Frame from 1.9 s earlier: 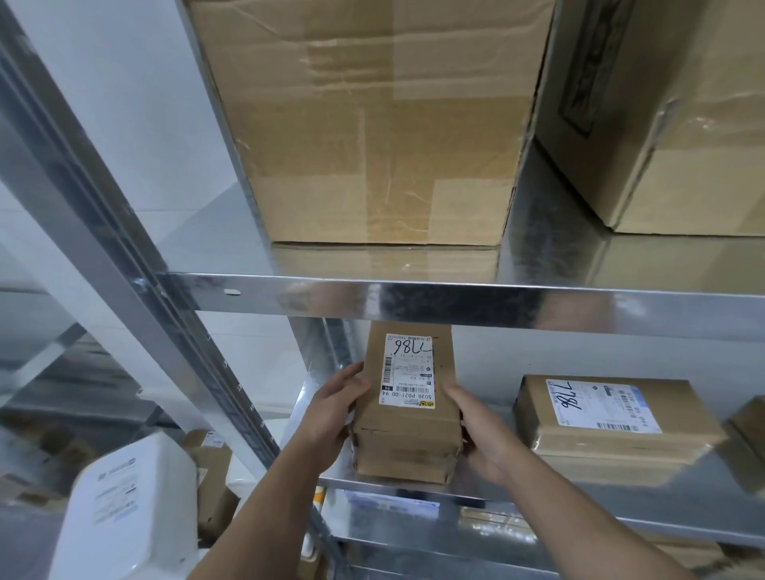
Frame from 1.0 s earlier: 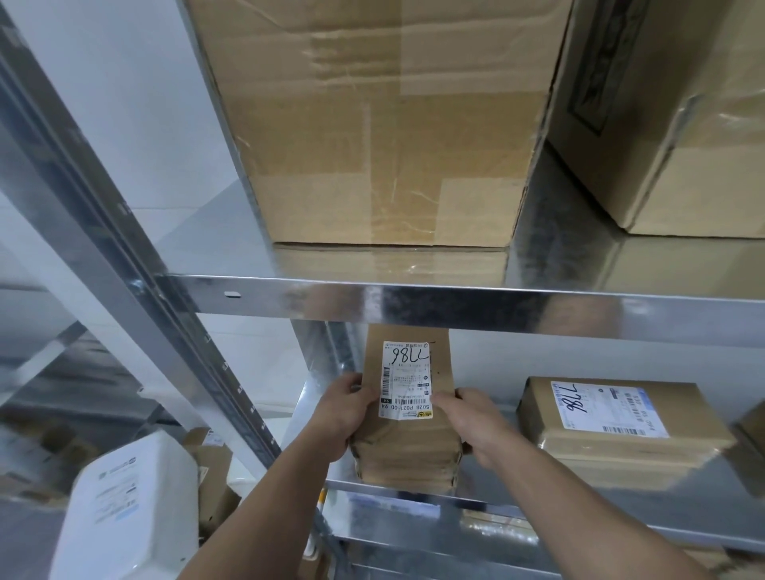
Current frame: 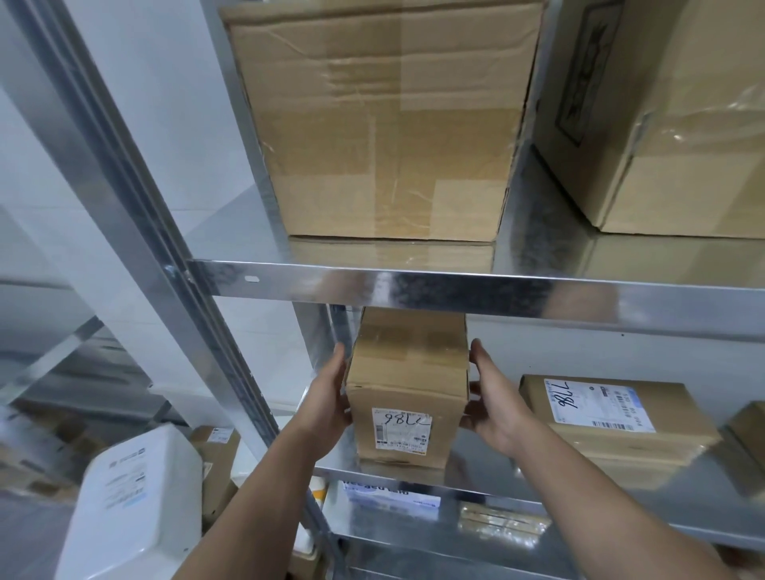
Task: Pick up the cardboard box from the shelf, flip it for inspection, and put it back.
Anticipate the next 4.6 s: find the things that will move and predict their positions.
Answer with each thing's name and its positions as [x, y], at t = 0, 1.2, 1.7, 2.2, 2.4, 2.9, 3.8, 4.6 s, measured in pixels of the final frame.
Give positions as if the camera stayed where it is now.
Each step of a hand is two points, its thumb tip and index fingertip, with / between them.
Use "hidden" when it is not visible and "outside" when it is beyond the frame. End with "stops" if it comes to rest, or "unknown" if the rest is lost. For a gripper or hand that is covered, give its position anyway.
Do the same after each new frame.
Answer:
cardboard box with yellow-marked label and FuLuWa print: [408, 385] [408, 389] [407, 386] [405, 384] [410, 395] [413, 408] [413, 408] [403, 401]
left hand: [342, 344]/[380, 358] [375, 343]/[379, 365] [375, 340]/[382, 362] [346, 316]/[380, 344] [366, 340]/[393, 356] [390, 387]/[390, 391] [386, 393]/[390, 391] [351, 375]/[371, 389]
right hand: [470, 341]/[445, 359] [423, 348]/[431, 363] [424, 343]/[429, 361] [468, 311]/[450, 338] [444, 342]/[437, 352] [425, 385]/[448, 377] [427, 391]/[429, 388] [445, 390]/[447, 368]

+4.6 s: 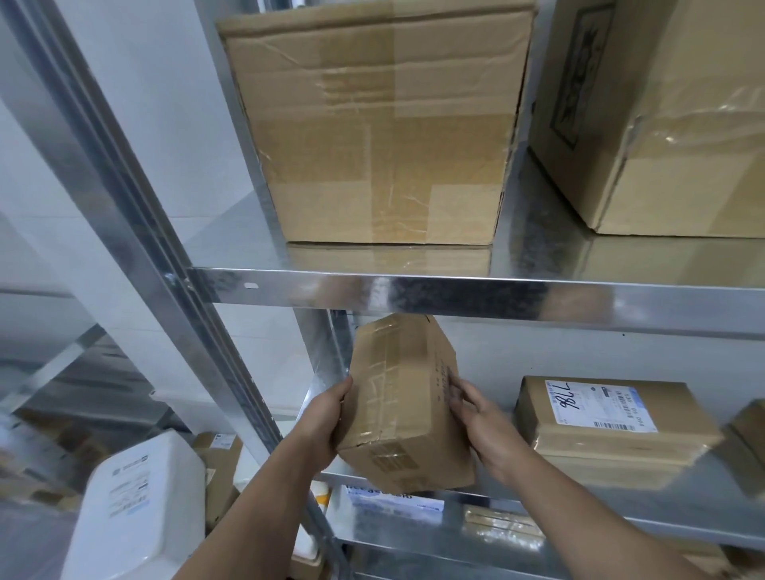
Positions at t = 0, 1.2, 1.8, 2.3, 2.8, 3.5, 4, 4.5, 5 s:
cardboard box with yellow-marked label and FuLuWa print: [404, 404] [403, 419] [405, 396] [402, 398] [405, 393] [405, 394] [411, 382] [403, 398] [403, 405]
left hand: [352, 380]/[373, 392] [376, 389]/[373, 393] [358, 371]/[369, 377] [344, 329]/[383, 357] [378, 359]/[385, 374] [380, 362]/[386, 375] [342, 328]/[371, 372] [365, 375]/[375, 380] [383, 387]/[375, 390]
right hand: [446, 393]/[447, 371] [419, 397]/[422, 401] [456, 345]/[438, 369] [450, 329]/[432, 358] [420, 356]/[437, 366] [423, 361]/[445, 363] [469, 324]/[444, 347] [437, 371]/[429, 370] [412, 393]/[438, 377]

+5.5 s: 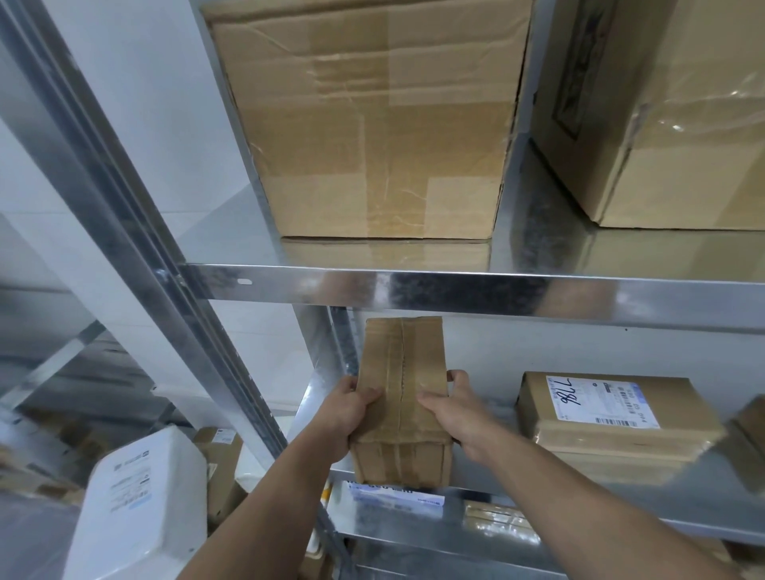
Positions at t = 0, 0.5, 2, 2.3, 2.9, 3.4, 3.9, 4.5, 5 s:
cardboard box with yellow-marked label and FuLuWa print: [402, 403] [405, 403] [402, 389] [396, 388] [388, 382] [388, 379] [407, 384] stops
left hand: [379, 385]/[372, 383] [380, 383]/[375, 387] [353, 386]/[364, 375] [349, 384]/[361, 373] [342, 370]/[363, 366] [339, 363]/[352, 356] [404, 315]/[402, 310] [536, 364]/[521, 361] [531, 372]/[556, 391]
right hand: [416, 391]/[435, 378] [416, 390]/[437, 377] [440, 373]/[427, 377] [430, 388]/[431, 369] [421, 374]/[417, 358] [422, 371]/[416, 366] [498, 339]/[490, 341] [700, 361]/[680, 359] [692, 379]/[662, 398]

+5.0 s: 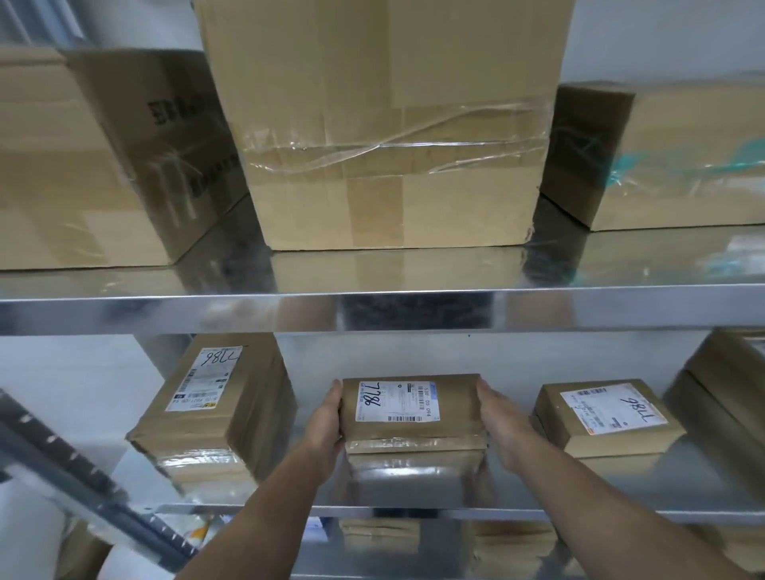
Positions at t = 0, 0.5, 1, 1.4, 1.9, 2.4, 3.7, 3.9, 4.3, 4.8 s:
slim cardboard box with blue-marked label and blue logo: [414, 413] [398, 405] [403, 406] [402, 400] [401, 388] [399, 389] [391, 377] [390, 380] [389, 388] [387, 389]
left hand: [341, 383]/[368, 399] [323, 372]/[352, 389] [330, 378]/[356, 394] [324, 376]/[349, 387] [316, 363]/[339, 373] [315, 370]/[342, 376] [302, 358]/[327, 362] [301, 365]/[327, 368] [301, 370]/[329, 376] [299, 359]/[323, 376]
right hand: [481, 376]/[465, 396] [466, 368]/[455, 390] [471, 368]/[457, 390] [481, 371]/[465, 384] [482, 354]/[467, 371] [479, 361]/[459, 379] [481, 340]/[460, 362] [479, 347]/[460, 369] [476, 354]/[458, 379] [476, 356]/[460, 380]

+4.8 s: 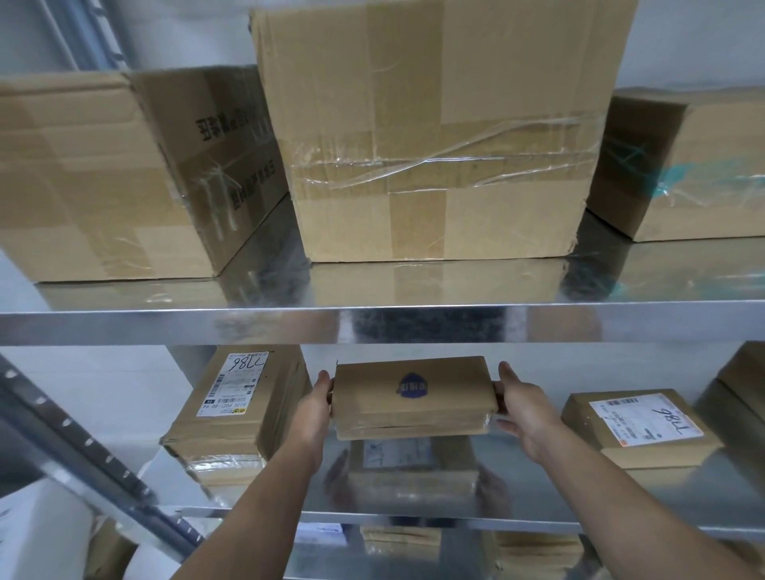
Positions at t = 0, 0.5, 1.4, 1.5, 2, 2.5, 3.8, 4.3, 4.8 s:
slim cardboard box with blue-marked label and blue logo: [414, 397] [414, 387] [415, 395] [416, 397] [415, 399] [414, 397] [418, 400] [433, 405] [440, 405]
left hand: [327, 366]/[349, 383] [321, 362]/[346, 370] [325, 368]/[352, 378] [325, 369]/[353, 380] [325, 369]/[348, 383] [330, 364]/[351, 382] [349, 364]/[364, 352] [393, 378]/[410, 385] [405, 387]/[410, 404]
right hand: [503, 364]/[486, 389] [503, 357]/[483, 377] [509, 359]/[481, 369] [508, 362]/[481, 373] [507, 365]/[482, 376] [505, 356]/[485, 376] [491, 427]/[470, 402] [455, 414]/[437, 426] [451, 427]/[439, 433]

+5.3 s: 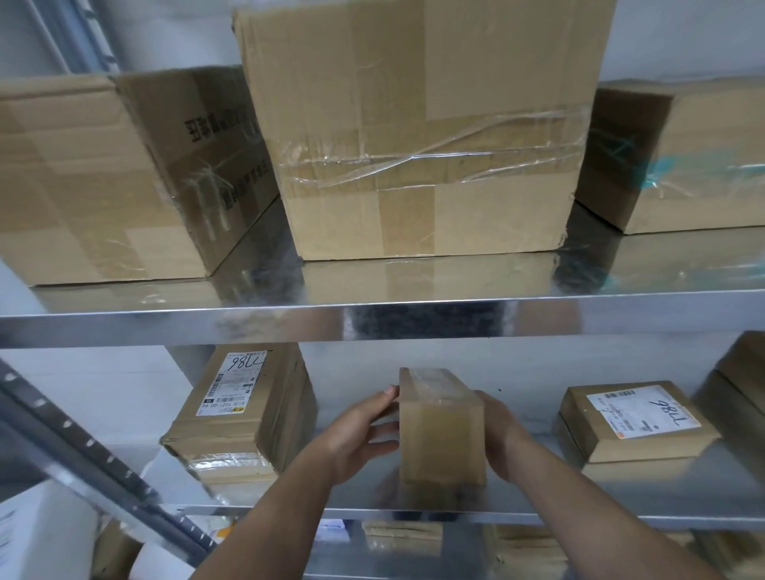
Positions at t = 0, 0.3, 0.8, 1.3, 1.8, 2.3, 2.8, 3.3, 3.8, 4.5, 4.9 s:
slim cardboard box with blue-marked label and blue logo: [441, 428] [430, 430] [427, 428] [422, 425] [420, 419] [414, 415] [421, 412] [428, 418] stops
left hand: [391, 388]/[410, 394] [393, 386]/[408, 390] [405, 404]/[398, 380] [396, 410]/[393, 386] [381, 412]/[378, 382] [385, 419]/[395, 402] [383, 399]/[404, 410] [414, 416]/[417, 411] [418, 426]/[415, 415] [417, 425]/[418, 415] [414, 427]/[407, 410]
right hand: [456, 402]/[443, 413] [455, 390]/[439, 392] [448, 388]/[430, 392] [449, 381]/[436, 378] [463, 384]/[454, 371] [447, 403]/[432, 389] [446, 392]/[432, 384] [441, 417]/[444, 393] [439, 429]/[434, 423] [437, 431]/[429, 419] [441, 426]/[435, 419]

